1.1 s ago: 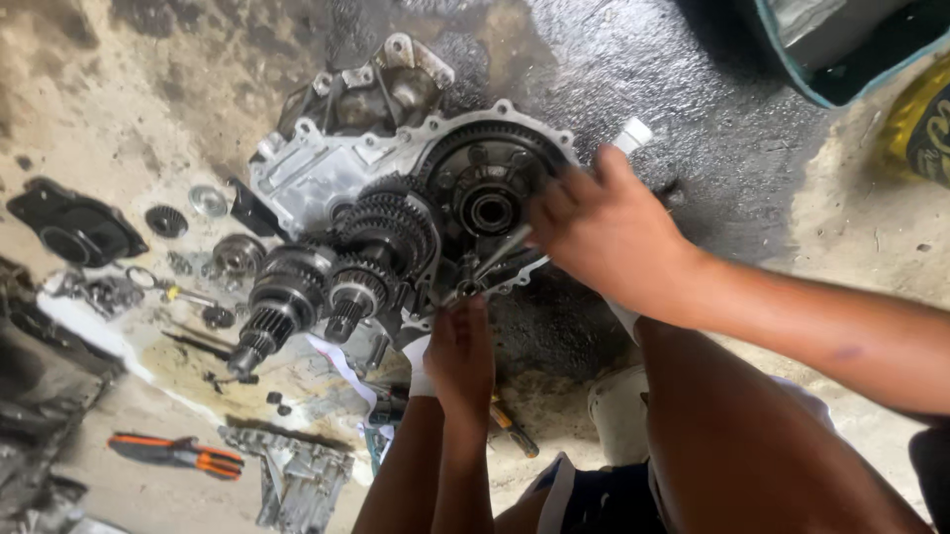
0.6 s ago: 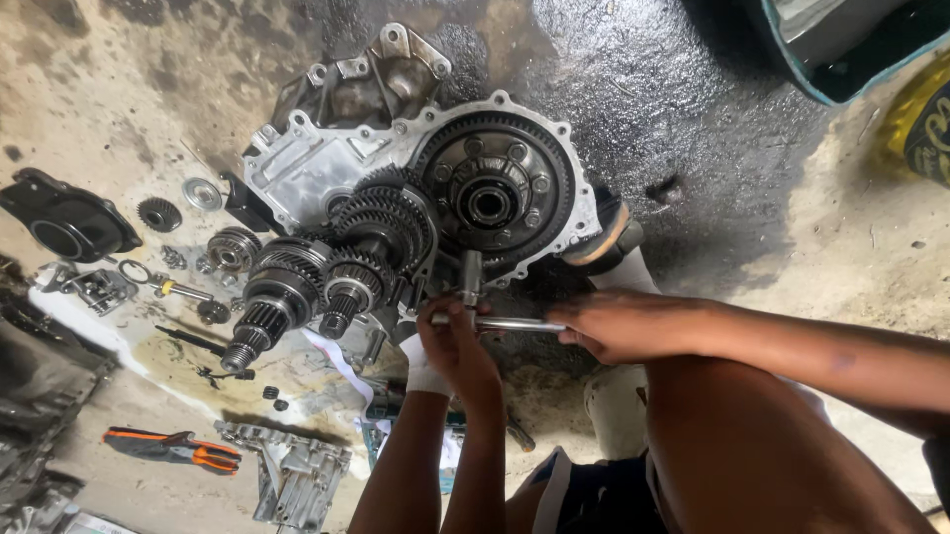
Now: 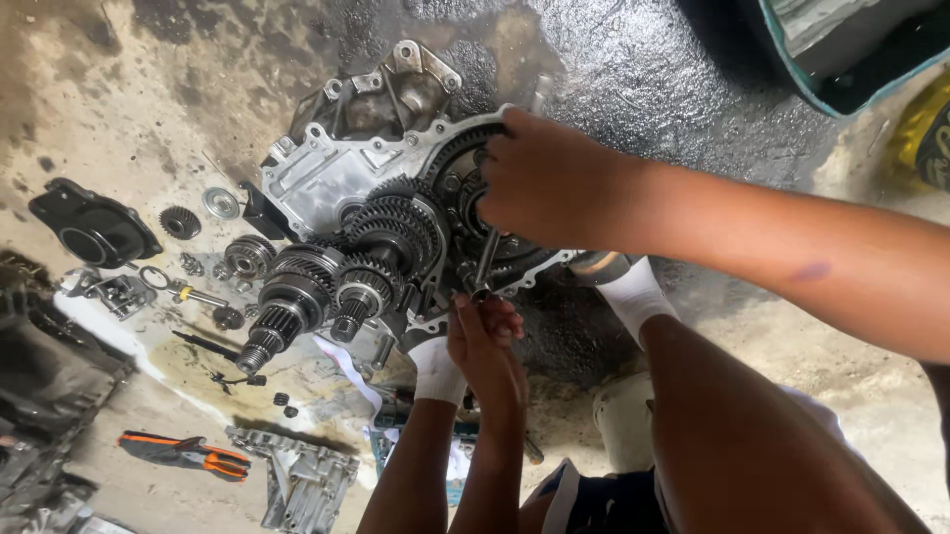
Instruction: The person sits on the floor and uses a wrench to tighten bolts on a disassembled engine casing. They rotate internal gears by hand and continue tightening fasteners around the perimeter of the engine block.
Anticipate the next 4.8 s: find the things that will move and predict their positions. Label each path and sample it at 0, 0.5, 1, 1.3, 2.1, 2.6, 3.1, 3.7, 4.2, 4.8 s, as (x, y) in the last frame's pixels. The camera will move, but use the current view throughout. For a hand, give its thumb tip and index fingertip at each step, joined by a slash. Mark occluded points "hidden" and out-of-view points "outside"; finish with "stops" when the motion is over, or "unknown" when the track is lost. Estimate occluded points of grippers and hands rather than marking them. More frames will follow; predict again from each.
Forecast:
chrome socket wrench with sliding handle: (496, 230) (476, 232) (435, 230) (428, 222) (531, 263) (524, 297) (507, 340) (508, 322) (580, 278) outside
left hand: (455, 303)/(480, 305) (440, 306)/(469, 309) (457, 307)/(495, 304) (438, 301)/(485, 303) (433, 284)/(468, 297) (438, 274)/(462, 259) (443, 261)/(481, 288) (482, 292)/(489, 292) (562, 298)/(564, 269) outside
right hand: (517, 221)/(529, 216) (490, 226)/(509, 225) (442, 217)/(458, 235) (445, 197)/(454, 219) (559, 275)/(544, 261) (545, 319)/(530, 290) (512, 362)/(518, 344) (500, 338)/(498, 328) (580, 317)/(563, 293) outside

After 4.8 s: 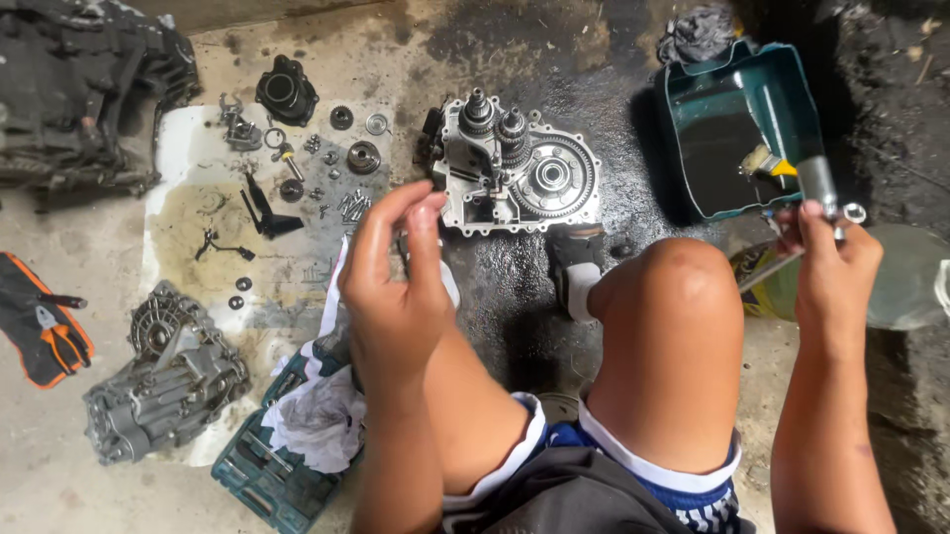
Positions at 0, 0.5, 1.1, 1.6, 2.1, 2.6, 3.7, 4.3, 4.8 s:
chrome socket wrench with sliding handle: (802, 240) (778, 234) (624, 176) (625, 216) (598, 180) (606, 179) (588, 207) (601, 215) (595, 235)
left hand: (420, 217)/(422, 195) (353, 277)/(360, 274) (471, 187)/(434, 162) (479, 177)/(448, 151) (480, 176)/(448, 148) (480, 174)/(445, 147) (484, 175)/(449, 151) (487, 174)/(450, 150) (485, 168)/(449, 142)
right hand: (806, 208)/(790, 222) (764, 239)/(769, 243) (589, 196)/(601, 187) (612, 219)/(627, 221) (568, 201)/(572, 192) (576, 215)/(586, 205) (565, 191)/(580, 180) (570, 183)/(576, 186) (596, 154)/(584, 183)

